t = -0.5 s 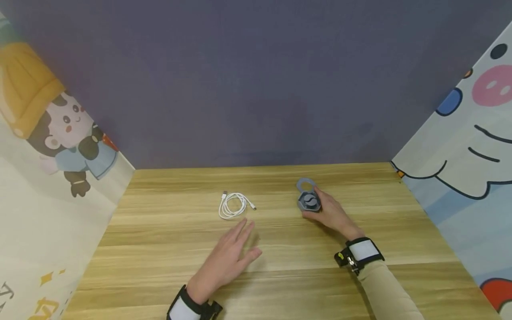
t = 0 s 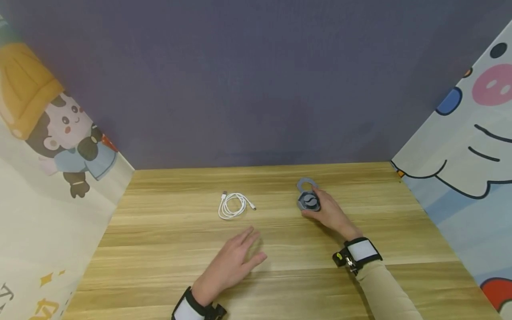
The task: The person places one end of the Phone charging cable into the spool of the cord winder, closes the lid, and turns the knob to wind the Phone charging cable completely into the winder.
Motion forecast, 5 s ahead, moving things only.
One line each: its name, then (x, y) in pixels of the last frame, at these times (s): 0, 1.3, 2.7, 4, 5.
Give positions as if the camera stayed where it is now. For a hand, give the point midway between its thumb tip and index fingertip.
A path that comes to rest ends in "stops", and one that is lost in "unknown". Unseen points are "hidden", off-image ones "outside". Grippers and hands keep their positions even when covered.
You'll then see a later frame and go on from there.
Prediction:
gray hexagonal cord winder: (310, 201) (300, 213) (284, 238) stops
left hand: (263, 246) (269, 244) (277, 242) (282, 244) (285, 243)
right hand: (311, 200) (302, 212) (286, 237) stops

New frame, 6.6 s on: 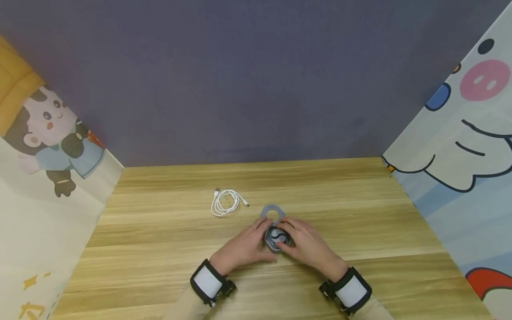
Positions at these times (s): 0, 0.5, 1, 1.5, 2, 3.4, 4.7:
white phone charging cable: (226, 203) (226, 203) (234, 199) (237, 197) (240, 198) (232, 204) (239, 205)
left hand: (278, 239) (257, 208) (242, 197) (239, 197) (237, 195) (218, 182) (189, 181)
right hand: (278, 236) (279, 234) (281, 233) (283, 232) (283, 233) (277, 220) (271, 214)

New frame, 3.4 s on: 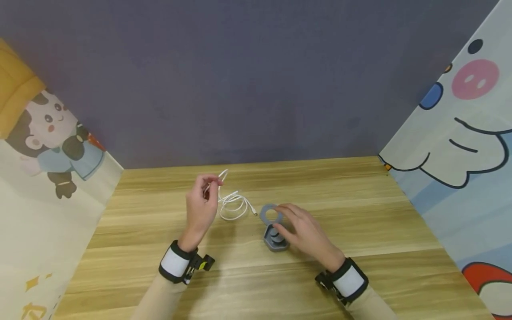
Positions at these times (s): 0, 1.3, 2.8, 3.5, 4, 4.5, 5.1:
white phone charging cable: (231, 202) (238, 203) (244, 190) (246, 188) (245, 190) (249, 192) (247, 218)
left hand: (217, 181) (189, 180) (120, 185) (120, 189) (118, 194) (118, 195) (140, 196)
right hand: (276, 218) (270, 211) (357, 197) (362, 192) (369, 191) (380, 191) (358, 186)

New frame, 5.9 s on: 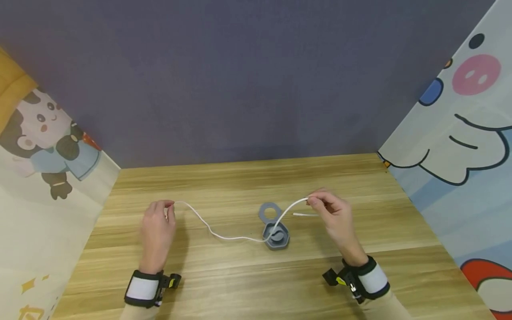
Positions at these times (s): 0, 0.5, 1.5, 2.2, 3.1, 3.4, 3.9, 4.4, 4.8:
white phone charging cable: (236, 238) (238, 241) (245, 238) (219, 228) (217, 225) (217, 223) stops
left hand: (171, 207) (192, 207) (248, 216) (268, 222) (269, 225) (266, 230) (258, 233) (253, 236) (250, 238)
right hand: (312, 201) (300, 206) (279, 219) (271, 226) (268, 230) (271, 231) (277, 230) (281, 229) (283, 229)

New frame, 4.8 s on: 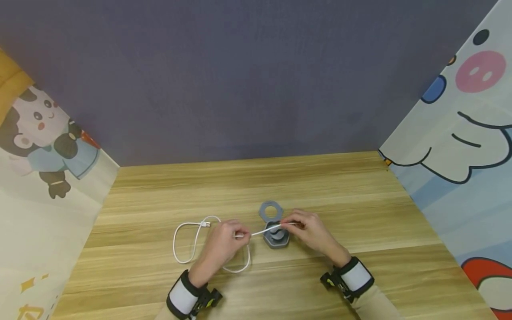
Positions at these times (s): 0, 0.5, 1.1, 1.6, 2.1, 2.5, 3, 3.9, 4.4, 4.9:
white phone charging cable: (218, 219) (219, 219) (219, 219) (218, 219) (212, 222) (213, 223) (217, 228) stops
left hand: (251, 238) (245, 241) (244, 242) (245, 238) (250, 232) (257, 229) (272, 233) (277, 240) stops

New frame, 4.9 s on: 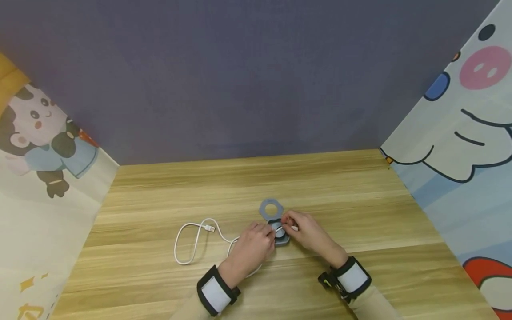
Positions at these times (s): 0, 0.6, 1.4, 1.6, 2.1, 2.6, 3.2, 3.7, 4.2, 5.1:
left hand: (275, 239) (276, 240) (275, 240) (275, 240) (274, 240) (273, 242) (273, 242) (275, 240) (276, 240) (264, 240)

